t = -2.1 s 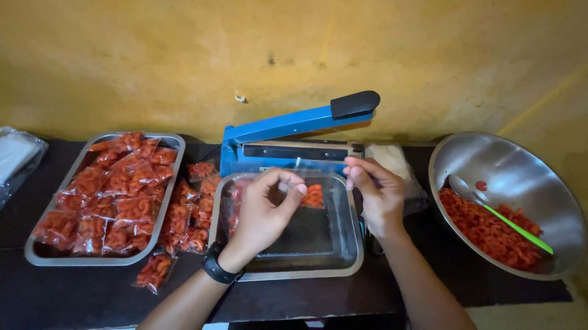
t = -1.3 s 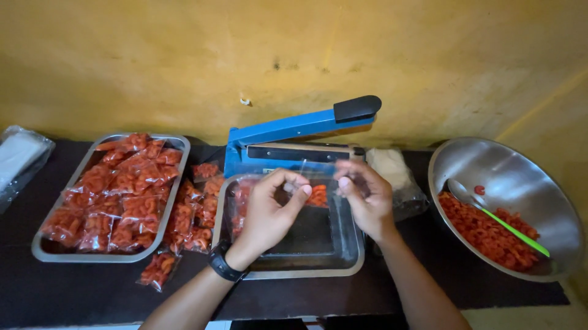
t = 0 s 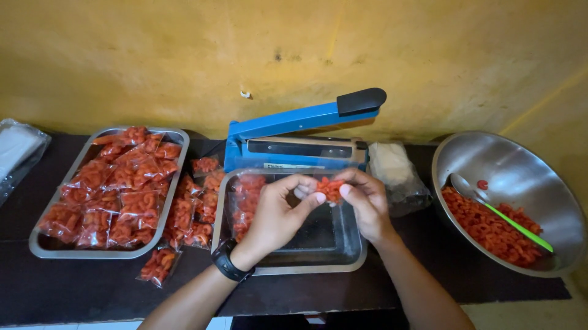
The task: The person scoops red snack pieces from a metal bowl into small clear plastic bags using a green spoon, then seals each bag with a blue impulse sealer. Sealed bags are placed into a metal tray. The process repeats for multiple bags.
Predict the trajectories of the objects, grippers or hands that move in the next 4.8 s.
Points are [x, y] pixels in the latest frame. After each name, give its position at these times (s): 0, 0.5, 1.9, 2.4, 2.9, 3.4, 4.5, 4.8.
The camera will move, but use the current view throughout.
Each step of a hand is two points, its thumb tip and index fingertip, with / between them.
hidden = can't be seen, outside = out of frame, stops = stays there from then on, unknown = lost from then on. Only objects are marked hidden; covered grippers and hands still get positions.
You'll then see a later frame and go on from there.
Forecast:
small clear plastic bag of red snacks: [330, 185] [333, 182] [328, 172] [327, 170] [333, 188] [416, 214] [467, 159] [466, 158]
metal spoon with green handle: [498, 213] [498, 213] [498, 213] [498, 213] [498, 213] [498, 213] [480, 204] [480, 208]
left hand: [327, 196]/[325, 187] [333, 201]/[329, 187] [316, 189]/[316, 177] [317, 190]/[316, 179] [325, 196]/[327, 185] [423, 222]/[427, 213] [476, 173]/[477, 152] [474, 173]/[473, 149]
right hand: [343, 184]/[335, 182] [339, 184]/[335, 184] [343, 184]/[340, 190] [325, 191]/[335, 193] [346, 180]/[341, 169] [429, 217]/[423, 210] [515, 212]/[507, 213] [504, 215]/[499, 216]

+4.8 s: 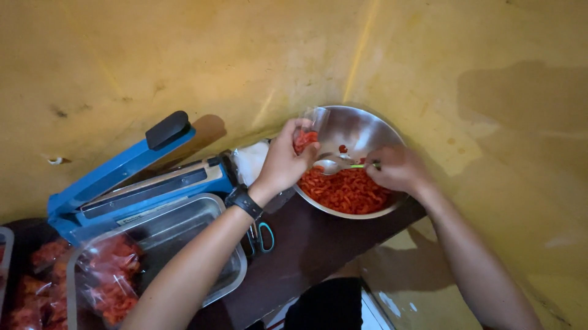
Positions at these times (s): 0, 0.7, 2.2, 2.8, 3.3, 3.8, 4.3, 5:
small clear plastic bag of red snacks: [308, 135] [338, 146] [317, 136] [317, 138] stops
metal spoon with green handle: [354, 166] [407, 125] [355, 159] [358, 164] [353, 168] [361, 159] [352, 162] [357, 164]
left hand: [317, 146]/[311, 125] [351, 166]/[342, 153] [331, 152]/[325, 128] [329, 154]/[324, 130] [330, 156]/[324, 131] [328, 157]/[321, 130] stops
right hand: [367, 165]/[366, 167] [429, 128]/[427, 127] [365, 161]/[368, 158] [365, 164]/[371, 164] [359, 165]/[362, 160] [368, 158]/[370, 154] [362, 163]/[367, 162] [363, 164]/[369, 160]

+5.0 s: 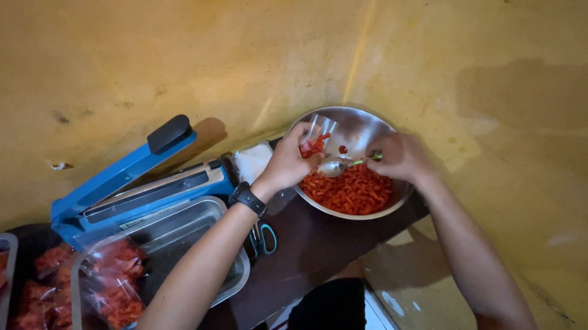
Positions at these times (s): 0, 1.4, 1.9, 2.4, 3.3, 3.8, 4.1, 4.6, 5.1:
small clear plastic bag of red snacks: [315, 138] [317, 141] [339, 146] [332, 146] [190, 201] [159, 195] [171, 204] [178, 215] [172, 215]
metal spoon with green handle: [356, 162] [359, 154] [391, 117] [368, 156] [359, 168] stops
left hand: [325, 159]/[322, 132] [318, 155]/[324, 130] [344, 163]/[346, 143] [335, 141]/[336, 134] [183, 201]/[179, 181] [141, 205]/[141, 191] [158, 220]/[151, 202] [171, 229]/[163, 214] [169, 229]/[158, 214]
right hand: [363, 162]/[368, 158] [365, 155]/[367, 152] [412, 124]/[415, 119] [382, 158]/[388, 157] [192, 187]/[190, 177] [175, 190]/[176, 180] [186, 203]/[187, 194] [189, 217]/[190, 213] [178, 216]/[182, 219]

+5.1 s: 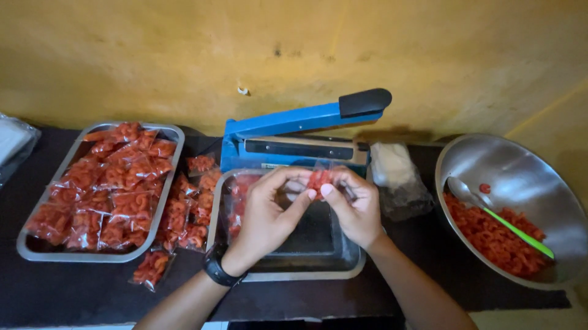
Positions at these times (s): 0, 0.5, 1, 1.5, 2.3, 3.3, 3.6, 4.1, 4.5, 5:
right hand: [322, 182]/[321, 186] [322, 190]/[319, 179] [321, 190]/[318, 183] [322, 188]/[319, 184] [318, 190]/[314, 187] [347, 178]/[326, 175] [328, 187]/[318, 177] [323, 190]/[320, 176] [323, 189]/[320, 176] [336, 182]/[327, 170]

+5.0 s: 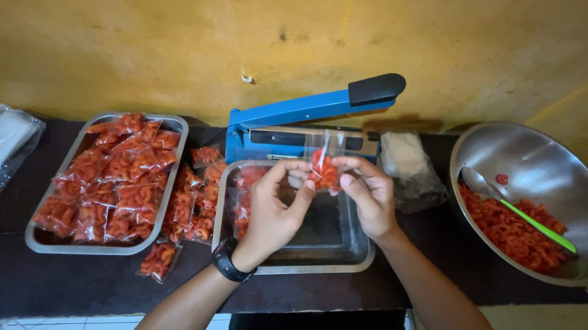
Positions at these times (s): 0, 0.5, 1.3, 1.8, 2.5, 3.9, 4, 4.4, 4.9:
small clear plastic bag of red snacks: [323, 164] [323, 163] [331, 167] [326, 158] [326, 162] [330, 178] [330, 178] [333, 182] [338, 185]
left hand: [311, 182]/[312, 169] [316, 185]/[315, 167] [319, 186]/[322, 168] [320, 185]/[318, 160] [317, 185]/[314, 161] [321, 187]/[326, 182] [320, 186]/[325, 183] [323, 188]/[328, 186] [325, 192]/[331, 188]
right hand: [343, 174]/[333, 162] [335, 180]/[329, 161] [342, 176]/[339, 168] [335, 182]/[332, 178] [332, 182]/[329, 181] [340, 183]/[330, 188] [339, 183]/[328, 186] [342, 180]/[333, 179] [352, 168]/[338, 171]

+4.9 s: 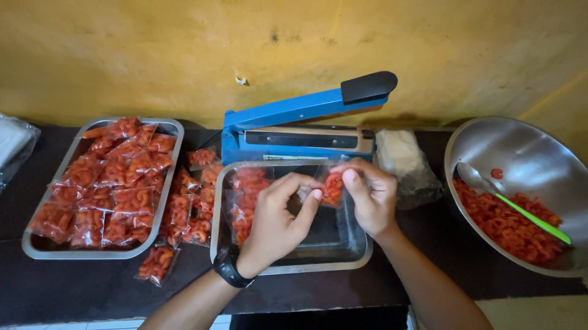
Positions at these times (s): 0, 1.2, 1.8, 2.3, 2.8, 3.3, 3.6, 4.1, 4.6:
small clear plastic bag of red snacks: [333, 184] [492, 209] [522, 166] [475, 136] [476, 146] [474, 152] [483, 159] [504, 167] [519, 184]
metal spoon with green handle: [509, 203] [509, 203] [509, 203] [485, 188] [494, 197] [534, 198] [556, 202] [556, 206] [560, 206]
left hand: [319, 191]/[325, 188] [496, 191]/[496, 190] [504, 149]/[523, 149] [470, 118]/[468, 117] [492, 123]/[477, 130] [488, 180]/[483, 143] [489, 188]/[495, 154] [509, 186]/[516, 156] [519, 204]/[539, 173]
right hand: [345, 167]/[332, 170] [518, 188]/[521, 182] [557, 193]/[551, 181] [508, 195]/[503, 198] [512, 202]/[512, 204] [556, 208]/[556, 210] [584, 215]/[586, 211] [577, 220]/[576, 215] [580, 218]/[582, 214]

